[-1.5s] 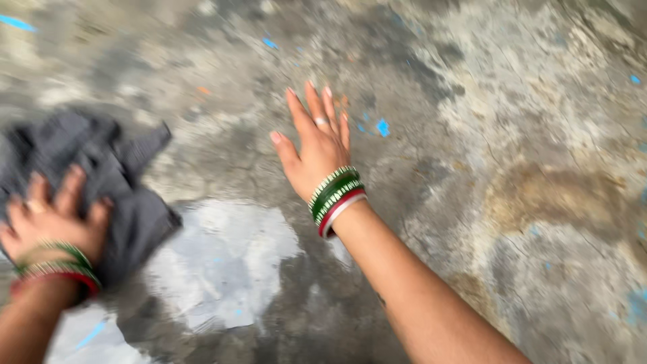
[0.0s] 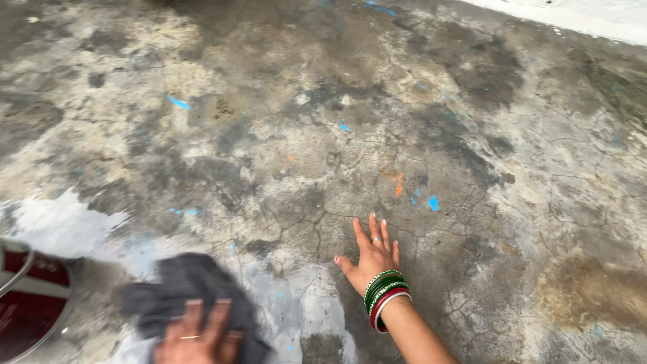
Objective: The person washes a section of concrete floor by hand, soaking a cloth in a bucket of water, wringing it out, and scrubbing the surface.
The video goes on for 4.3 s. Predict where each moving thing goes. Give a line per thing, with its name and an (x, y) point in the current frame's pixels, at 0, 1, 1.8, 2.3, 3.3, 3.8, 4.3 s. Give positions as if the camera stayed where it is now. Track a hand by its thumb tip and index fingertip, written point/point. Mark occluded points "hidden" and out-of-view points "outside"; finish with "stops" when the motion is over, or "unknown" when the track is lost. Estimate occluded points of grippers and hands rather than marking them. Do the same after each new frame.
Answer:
dark grey cloth: (192, 303) (328, 196) (297, 158) (194, 189) outside (303, 336) outside
left hand: (236, 332)/(226, 294) (349, 212)/(352, 189) (304, 154)/(305, 136) (191, 191)/(188, 172) (210, 357)/(229, 323) (102, 345)/(120, 295) (184, 334)/(192, 295)
right hand: (340, 256)/(358, 217) (364, 286)/(397, 237) (368, 294)/(401, 249) (368, 282)/(401, 235) (308, 352)/(328, 304) outside/(319, 300) outside

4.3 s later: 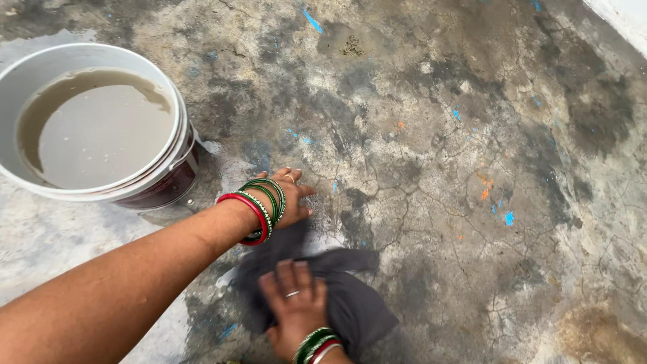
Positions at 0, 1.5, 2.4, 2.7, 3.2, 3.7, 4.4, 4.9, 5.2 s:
dark grey cloth: (315, 288) (331, 200) (281, 245) (309, 177) (389, 256) (222, 112) (119, 71) (123, 191) (136, 219)
white and maroon bucket: (99, 129) (99, 129) (99, 129) (99, 129) (99, 129) (99, 129) (70, 123) (62, 149) (100, 186)
left hand: (310, 214)/(313, 189) (273, 177)/(272, 152) (273, 170)/(271, 145) (270, 166)/(268, 141) (280, 174)/(280, 148) (241, 164)/(243, 33) (139, 136)/(165, 106) (136, 183)/(162, 160) (153, 190)/(181, 176)
right hand: (276, 331)/(269, 274) (331, 210)/(331, 181) (231, 254)/(228, 226) (306, 182)/(306, 159) (378, 263)/(397, 252) (259, 112)/(269, 73) (113, 200)/(128, 163) (82, 231)/(116, 215) (87, 273)/(141, 257)

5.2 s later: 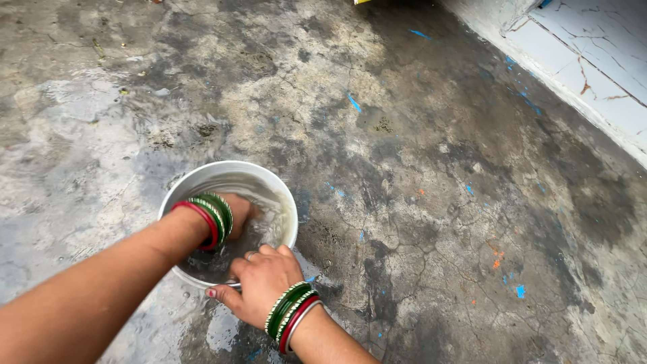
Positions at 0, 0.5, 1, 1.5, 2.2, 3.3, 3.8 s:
dark grey cloth: (214, 258) (226, 229) (231, 226) (236, 224) (249, 228) (269, 183) (292, 136)
white and maroon bucket: (228, 224) (234, 231) (230, 229) (234, 227) (236, 234) (249, 230) (249, 230)
left hand: (233, 234)/(251, 224) (218, 227)/(225, 212) (246, 249)/(254, 215) (246, 179)/(245, 179) (248, 241)/(251, 216) (291, 122)/(297, 123) (265, 13)/(280, 45)
right hand: (213, 292)/(243, 284) (212, 287)/(248, 289) (208, 292)/(243, 289) (215, 283)/(251, 282) (213, 292)/(251, 291) (235, 235)/(306, 172) (270, 211)/(287, 193)

